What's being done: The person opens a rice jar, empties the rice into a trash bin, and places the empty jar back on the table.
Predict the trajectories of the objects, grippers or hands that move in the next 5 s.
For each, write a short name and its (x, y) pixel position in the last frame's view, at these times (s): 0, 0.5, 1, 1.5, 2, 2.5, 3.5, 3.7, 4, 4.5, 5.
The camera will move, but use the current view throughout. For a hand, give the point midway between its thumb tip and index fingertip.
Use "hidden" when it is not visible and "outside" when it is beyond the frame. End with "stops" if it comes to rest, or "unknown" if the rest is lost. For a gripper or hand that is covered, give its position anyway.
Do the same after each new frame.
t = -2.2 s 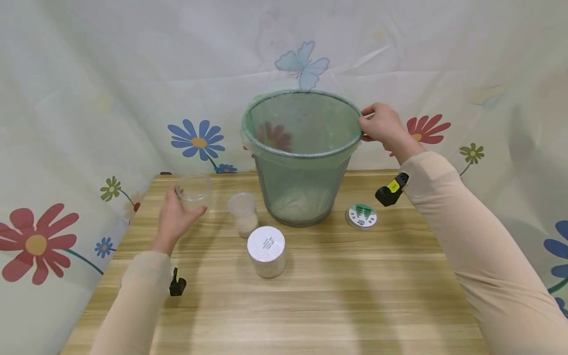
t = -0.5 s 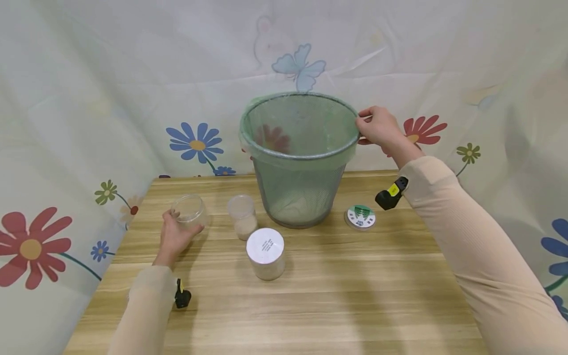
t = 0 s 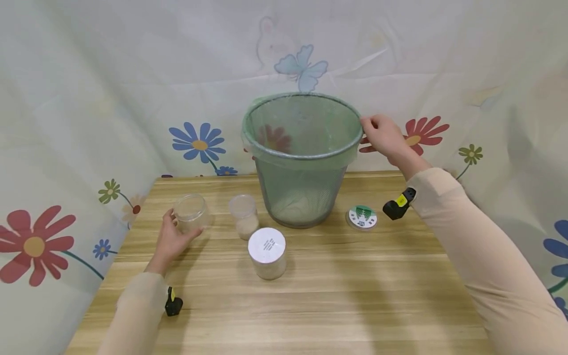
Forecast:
slim clear jar of rice: (246, 220) (246, 220) (246, 220) (246, 220) (246, 220) (246, 220) (245, 219) (245, 219) (245, 219) (240, 218) (232, 214)
left hand: (194, 217) (192, 219) (194, 223) (210, 232) (231, 232) (242, 224) (253, 220) (254, 221) (253, 221) (249, 222) (240, 219)
right hand: (361, 125) (367, 136) (363, 158) (361, 175) (356, 187) (351, 194) (339, 207) stops

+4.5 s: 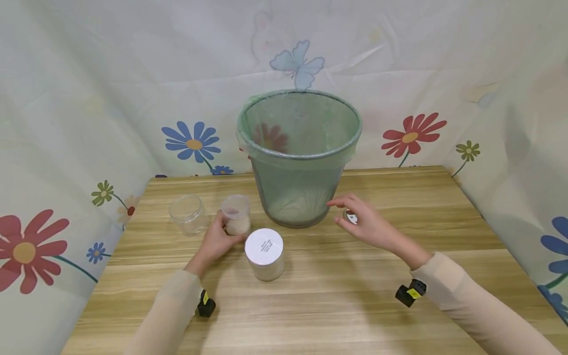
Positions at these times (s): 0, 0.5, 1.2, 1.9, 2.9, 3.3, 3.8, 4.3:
slim clear jar of rice: (237, 219) (229, 215) (229, 210) (251, 205) (295, 210) (300, 213) stops
clear plastic jar lid: (235, 205) (230, 201) (236, 195) (263, 192) (314, 200) (321, 204) stops
left hand: (245, 223) (236, 220) (234, 217) (253, 212) (289, 214) (295, 217) stops
right hand: (334, 212) (335, 211) (334, 208) (331, 203) (323, 191) (321, 189) (319, 194) (317, 196)

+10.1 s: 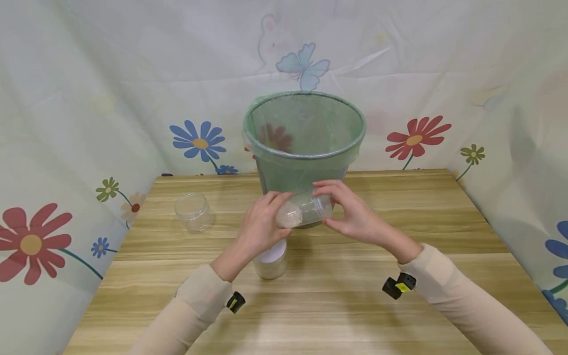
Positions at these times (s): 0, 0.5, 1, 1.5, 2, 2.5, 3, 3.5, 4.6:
slim clear jar of rice: (300, 209) (301, 211) (301, 210) (299, 209) (288, 209) (281, 209) (278, 209) stops
clear plastic jar lid: (324, 205) (325, 207) (324, 203) (327, 201) (336, 202) (351, 198) (365, 197) (379, 199) (389, 213)
left hand: (296, 212) (297, 212) (297, 213) (294, 212) (284, 211) (276, 211) stops
right hand: (323, 207) (320, 207) (322, 202) (325, 202) (334, 203) (347, 199) (359, 194) (374, 196) (385, 210)

